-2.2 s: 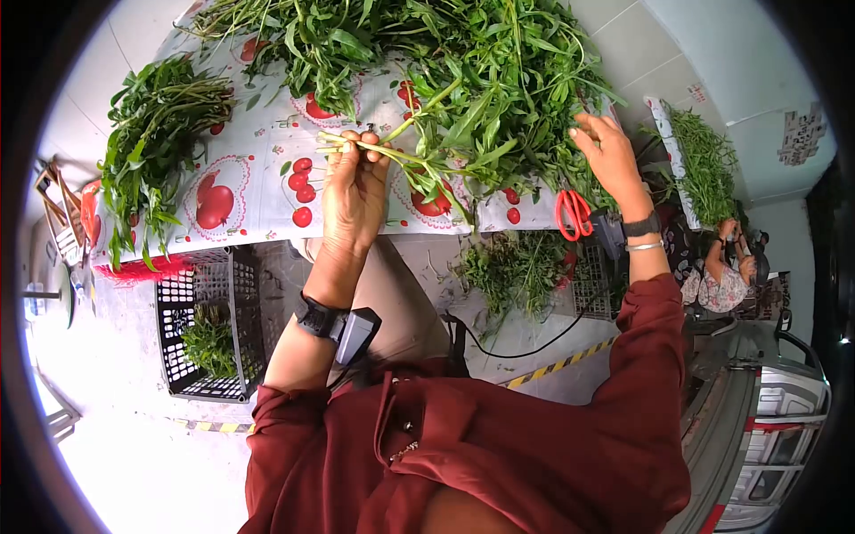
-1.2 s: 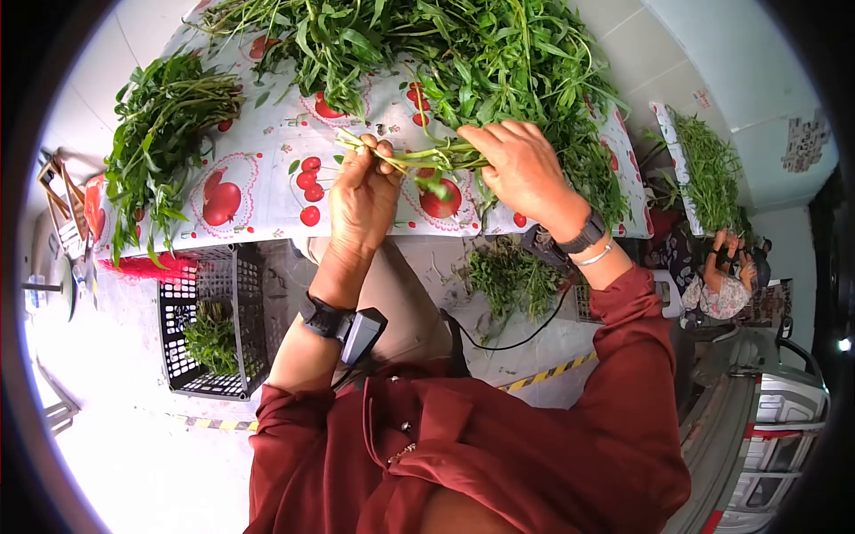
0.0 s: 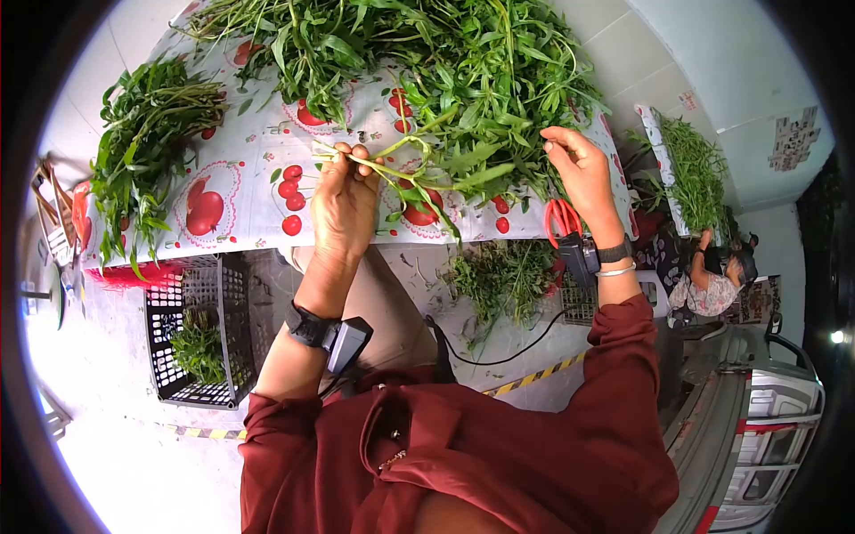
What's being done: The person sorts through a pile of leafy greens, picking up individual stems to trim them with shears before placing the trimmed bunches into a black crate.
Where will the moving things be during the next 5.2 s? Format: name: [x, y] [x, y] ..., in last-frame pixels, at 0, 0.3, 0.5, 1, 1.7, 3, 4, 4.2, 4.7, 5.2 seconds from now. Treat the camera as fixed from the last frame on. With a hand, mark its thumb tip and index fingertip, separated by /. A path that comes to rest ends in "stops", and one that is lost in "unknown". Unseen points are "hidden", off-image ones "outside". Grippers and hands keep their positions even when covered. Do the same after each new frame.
bunch of leafy green stems: [405, 175] [404, 176] [403, 176] [401, 177] [401, 175] [405, 176] [395, 179] [394, 178] [394, 184] [401, 194]
leafy green stem: hidden hidden hidden [509, 158] [529, 162] [578, 143] [413, 174] [412, 173] [413, 187] [421, 199]
left hand: [338, 154]/[347, 149] [334, 155]/[343, 151] [334, 156]/[345, 150] [333, 156]/[344, 151] [332, 155]/[342, 150] [335, 156]/[343, 151] [352, 151]/[361, 133] [357, 149]/[364, 130] [359, 153]/[366, 147] [359, 154]/[370, 140]
right hand: [550, 146]/[546, 136] [532, 161]/[528, 155] [517, 169]/[511, 157] [526, 162]/[526, 158] [557, 153]/[555, 150] [612, 105]/[610, 112] [368, 146]/[388, 138] [368, 143]/[378, 137] [369, 146]/[360, 138] [376, 161]/[368, 151]

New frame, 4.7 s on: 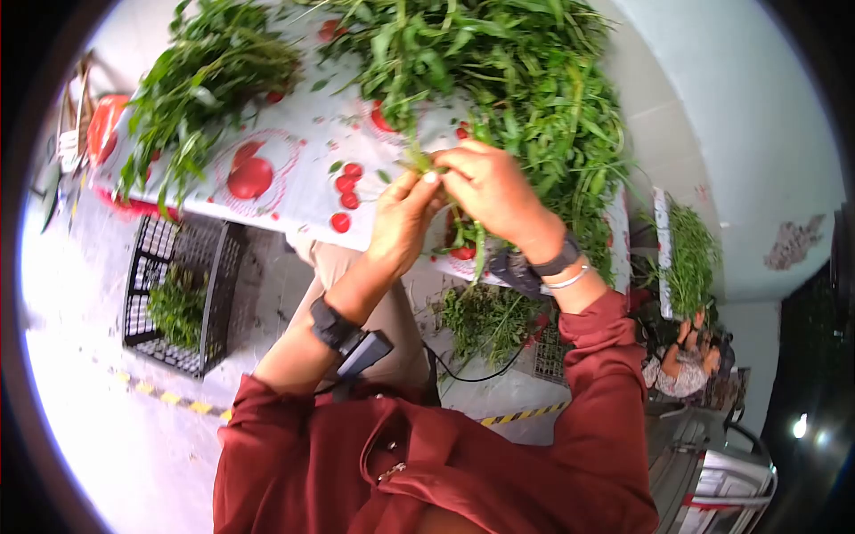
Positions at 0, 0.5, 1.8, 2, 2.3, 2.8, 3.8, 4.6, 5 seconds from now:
bunch of leafy green stems: [457, 216] [460, 228] [471, 218] [470, 219] [470, 219] [472, 225] [469, 221] stops
leafy green stem: [473, 224] [477, 237] [498, 228] [497, 231] [498, 230] [498, 235] [490, 231] [498, 232] [498, 228]
thin wispy green stem: hidden hidden [573, 162] [566, 152] [577, 162] [624, 211] [587, 385] hidden hidden
right hand: [448, 174]/[441, 164] [451, 191]/[446, 179] [573, 169]/[570, 169] [562, 159]/[563, 164] [570, 167]/[570, 172] [624, 205]/[620, 208] [589, 381]/[583, 381] [554, 366]/[542, 369] [638, 297]/[629, 294]

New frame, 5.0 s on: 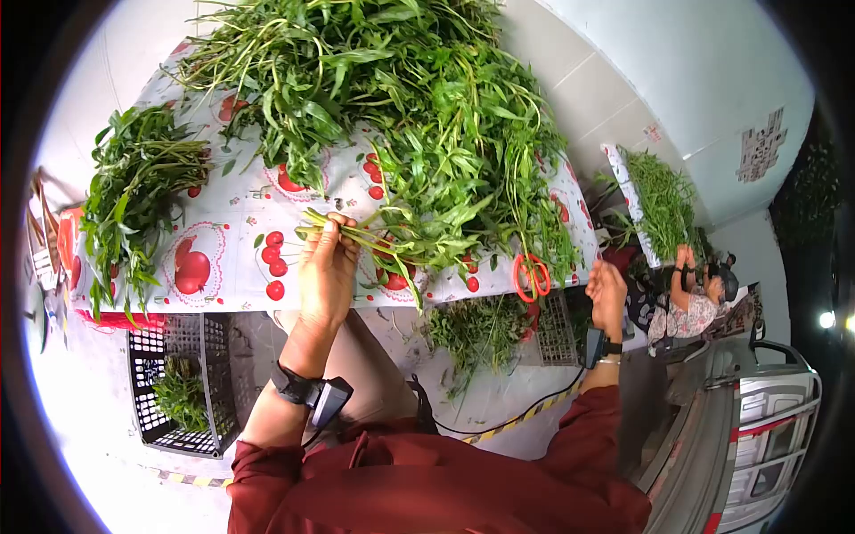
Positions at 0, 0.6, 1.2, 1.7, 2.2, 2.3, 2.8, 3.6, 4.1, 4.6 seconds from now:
thick long leafy stalk: hidden [509, 89] [501, 91] [534, 104] [592, 123] [598, 126] [611, 152] [430, 173] [387, 232] [390, 242]
left hand: [330, 224]/[339, 222] [328, 223]/[338, 222] [330, 222]/[338, 224] [330, 223]/[338, 225] [331, 222]/[338, 220] [331, 223]/[338, 221] [332, 222]/[339, 220] [337, 224]/[341, 214] [330, 218]/[341, 204] [340, 220]/[346, 207]
right hand: [605, 264]/[595, 264] [527, 102]/[522, 102] [510, 95]/[515, 95] [539, 116]/[547, 118] [597, 130]/[603, 144] [605, 134]/[609, 147] [625, 170]/[633, 180] [491, 202]/[499, 197] [454, 254]/[455, 245] [428, 232]/[424, 222]

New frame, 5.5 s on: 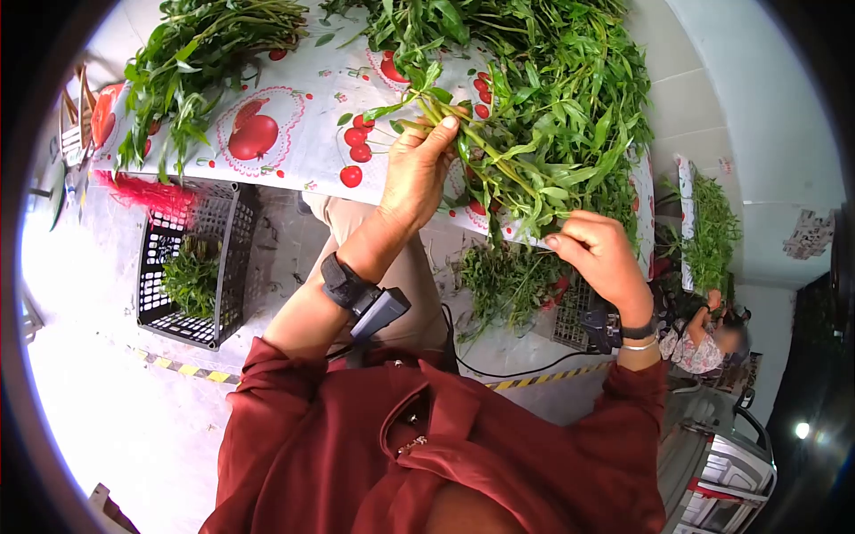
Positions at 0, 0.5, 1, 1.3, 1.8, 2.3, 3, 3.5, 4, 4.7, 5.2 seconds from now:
red-handled shears: [594, 246] [594, 246] [594, 246] [594, 246] [594, 246] [594, 246] [594, 246] [594, 246] [594, 246] [589, 248] [644, 266]
thick long leafy stalk: [505, 164] [505, 168] [548, 129] [599, 119] [498, 152] [524, 162] [508, 160] [519, 167] [515, 163] [501, 156] [501, 164]
slender sparsely leaved stem: hidden hidden hidden hidden hidden hidden [605, 205] [640, 202] [654, 172] hidden hidden
right hand: [556, 242]/[578, 252] [536, 216]/[550, 179] [565, 175]/[575, 168] [613, 163]/[623, 160] [522, 178]/[529, 163] [611, 232]/[610, 225] [597, 251]/[602, 237] [650, 262]/[651, 249] [652, 223]/[653, 214] [593, 251]/[597, 251] [638, 269]/[642, 263]

